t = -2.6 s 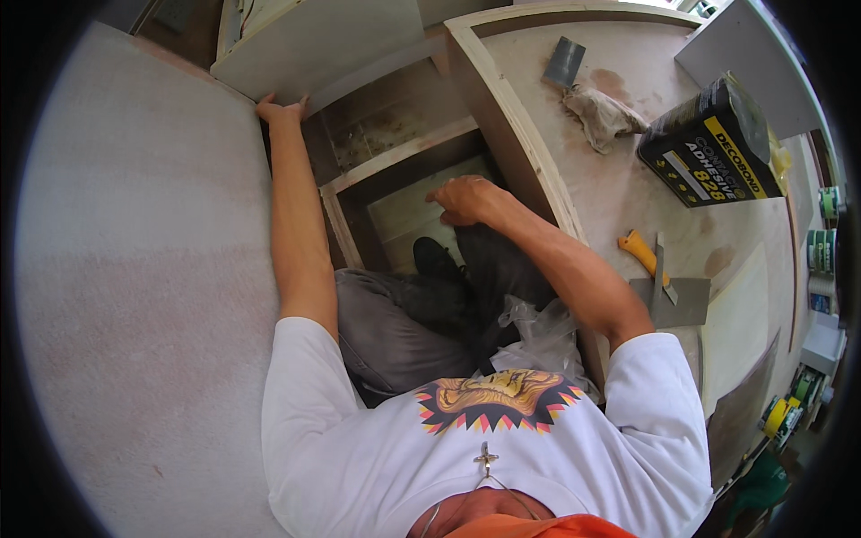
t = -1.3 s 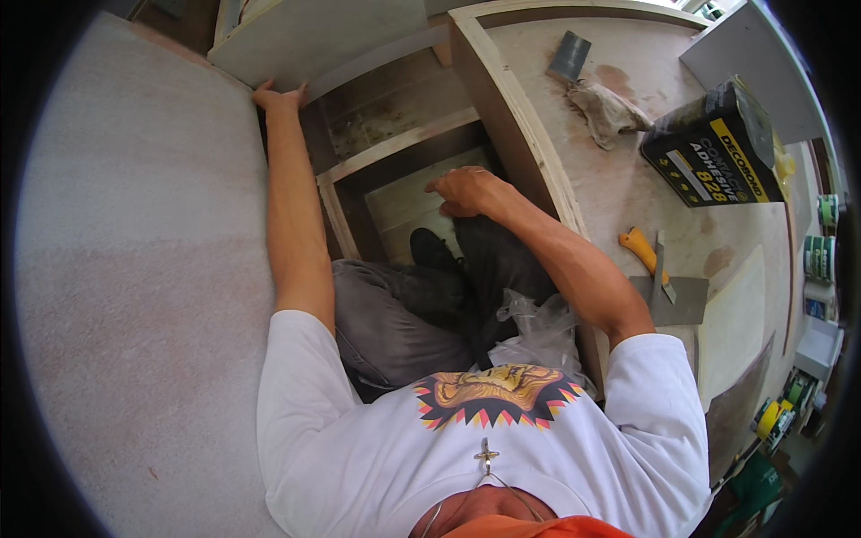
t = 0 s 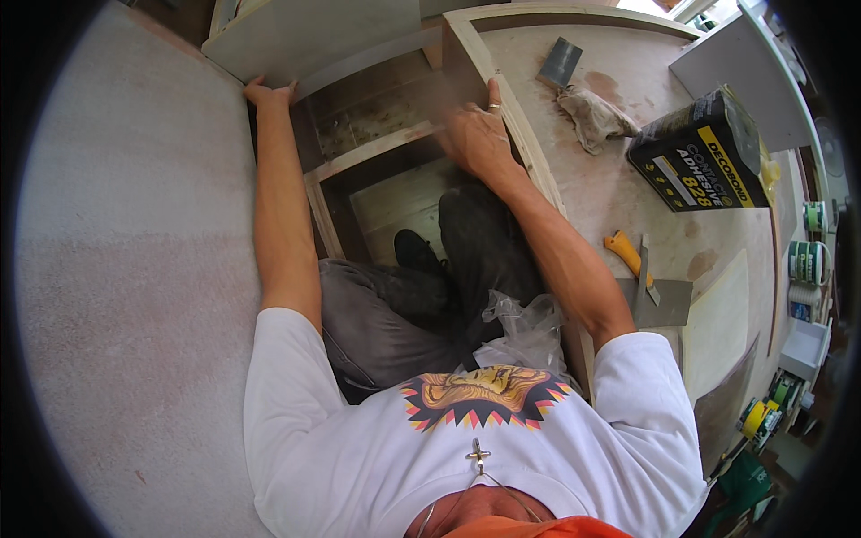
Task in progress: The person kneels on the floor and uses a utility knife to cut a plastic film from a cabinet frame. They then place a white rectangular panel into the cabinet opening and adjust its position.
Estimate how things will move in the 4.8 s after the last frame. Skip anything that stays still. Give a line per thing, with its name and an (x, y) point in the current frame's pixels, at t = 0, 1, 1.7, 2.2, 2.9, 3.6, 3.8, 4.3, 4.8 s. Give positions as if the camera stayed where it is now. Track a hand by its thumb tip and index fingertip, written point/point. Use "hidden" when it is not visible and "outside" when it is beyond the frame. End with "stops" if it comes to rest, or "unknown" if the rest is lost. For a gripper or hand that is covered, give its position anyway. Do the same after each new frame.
left hand: (262, 77)/(273, 82) (264, 78)/(275, 84) (264, 77)/(268, 78) (270, 73)/(269, 71) (305, 92)/(303, 88) (338, 52)/(336, 53) (367, 52)/(357, 48) (387, 57)/(369, 50) (383, 50)/(382, 48)

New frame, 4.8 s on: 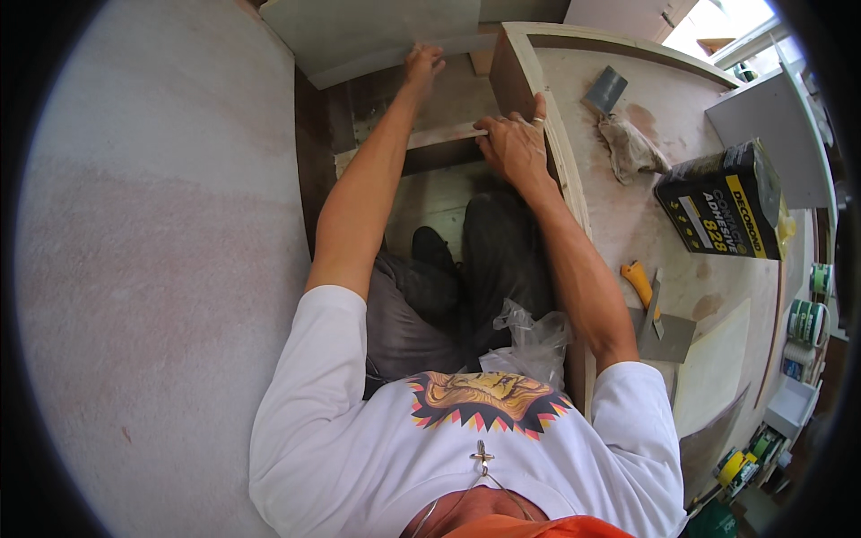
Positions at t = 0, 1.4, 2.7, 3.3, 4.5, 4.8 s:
left hand: (437, 46)/(436, 44) (377, 63)/(345, 63) (381, 65)/(351, 61) (391, 42)/(380, 35) unknown

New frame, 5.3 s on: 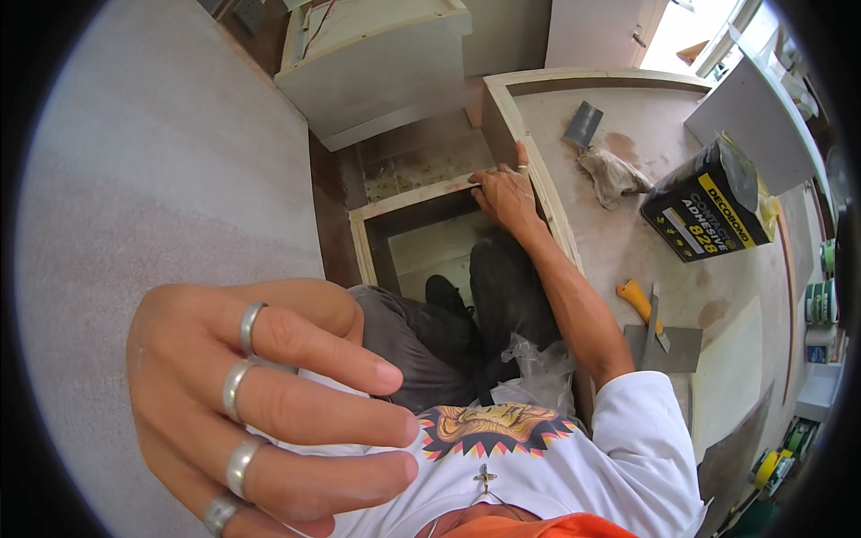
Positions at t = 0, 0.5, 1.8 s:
left hand: (336, 530)/outside (340, 519)/outside (330, 513)/outside

